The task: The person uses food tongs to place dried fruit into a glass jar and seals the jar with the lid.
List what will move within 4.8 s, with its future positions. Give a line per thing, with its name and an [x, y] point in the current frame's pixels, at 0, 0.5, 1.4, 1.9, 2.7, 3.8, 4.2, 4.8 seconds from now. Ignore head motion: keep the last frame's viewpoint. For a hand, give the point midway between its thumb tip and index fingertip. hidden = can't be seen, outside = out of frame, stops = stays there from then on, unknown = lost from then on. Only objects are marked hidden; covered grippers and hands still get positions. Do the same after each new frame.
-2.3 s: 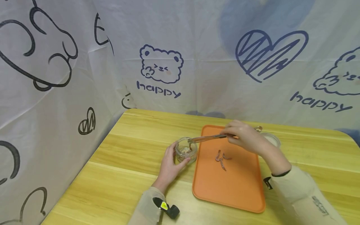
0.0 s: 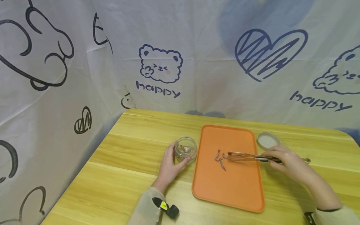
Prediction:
metal food tongs: [267, 159] [266, 159] [261, 149] [251, 142] [222, 141] [221, 145] [240, 144] [263, 167]
dried fruit strip: [226, 157] [226, 157] [221, 146] [213, 139] [185, 145] hidden hidden hidden
right hand: [259, 157] [258, 158] [255, 149] [245, 141] [218, 141] [218, 144] [234, 145] [255, 165]

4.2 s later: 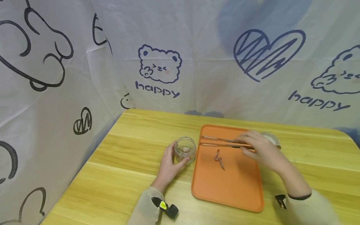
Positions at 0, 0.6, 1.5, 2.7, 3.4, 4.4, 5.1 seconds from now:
metal food tongs: [239, 144] [262, 167] [264, 175] [260, 163] [239, 148] [220, 149] [229, 148]
dried fruit strip: [221, 164] [221, 164] [221, 164] [217, 155] [198, 143] [185, 149] hidden
right hand: [233, 144] [254, 165] [255, 173] [254, 161] [235, 148] [217, 149] [225, 147]

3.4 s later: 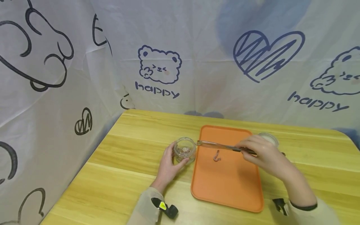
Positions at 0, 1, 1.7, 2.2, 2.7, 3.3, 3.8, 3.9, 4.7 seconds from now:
metal food tongs: [239, 149] [220, 150] [229, 148] [243, 149] [255, 160] [255, 162] [257, 162] [257, 162] [235, 145]
dried fruit strip: [198, 144] [184, 149] hidden hidden hidden hidden hidden hidden hidden
curled dried fruit strip: [217, 156] [217, 156] [217, 156] [217, 156] [217, 156] [217, 156] [218, 156] [218, 156] [195, 140]
right hand: [235, 148] [217, 150] [225, 148] [237, 149] [249, 158] [248, 161] [250, 161] [250, 160] [231, 145]

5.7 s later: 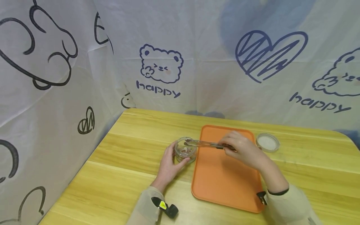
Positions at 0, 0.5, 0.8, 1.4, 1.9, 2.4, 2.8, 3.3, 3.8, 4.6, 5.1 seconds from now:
metal food tongs: [221, 146] [234, 148] [241, 151] [260, 160] [281, 174] [296, 179] [296, 183] [289, 190] [282, 190] [276, 180] [276, 180]
right hand: [218, 146] [230, 149] [236, 150] [253, 157] [270, 167] [285, 173] [286, 177] [277, 181] [269, 182] [273, 137] [263, 140]

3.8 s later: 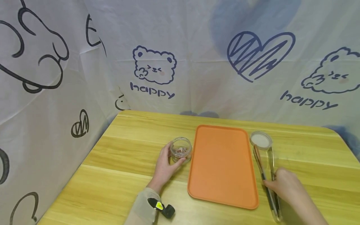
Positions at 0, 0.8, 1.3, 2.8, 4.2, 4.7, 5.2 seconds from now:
metal food tongs: [269, 181] [262, 177] stops
small glass jar: [181, 151] [181, 151] [180, 151] [182, 159] [186, 165] [187, 163] [185, 159]
round white jar lid: [261, 140] [261, 140] [260, 140] [205, 148] [192, 162] [192, 159] [189, 153]
left hand: [178, 148] [177, 148] [179, 149] [182, 157] [187, 162] [187, 159] [185, 155]
right hand: [263, 178] [265, 135] [256, 138] [201, 146] [188, 158] [188, 156] [187, 150]

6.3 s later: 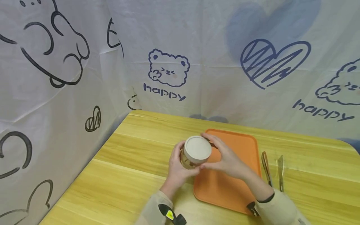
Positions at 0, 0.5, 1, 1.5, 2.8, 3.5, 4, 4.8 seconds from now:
small glass jar: [194, 156] [196, 158] [196, 155] [195, 155] [196, 153] [195, 153] [187, 153] [187, 155]
round white jar lid: [197, 149] [200, 153] [200, 149] [199, 149] [199, 147] [197, 147] [188, 148] [188, 150]
left hand: [193, 152] [195, 155] [195, 151] [194, 152] [195, 150] [193, 149] [185, 150] [184, 153]
right hand: [199, 148] [200, 150] [200, 146] [198, 146] [200, 145] [197, 145] [188, 146] [187, 149]

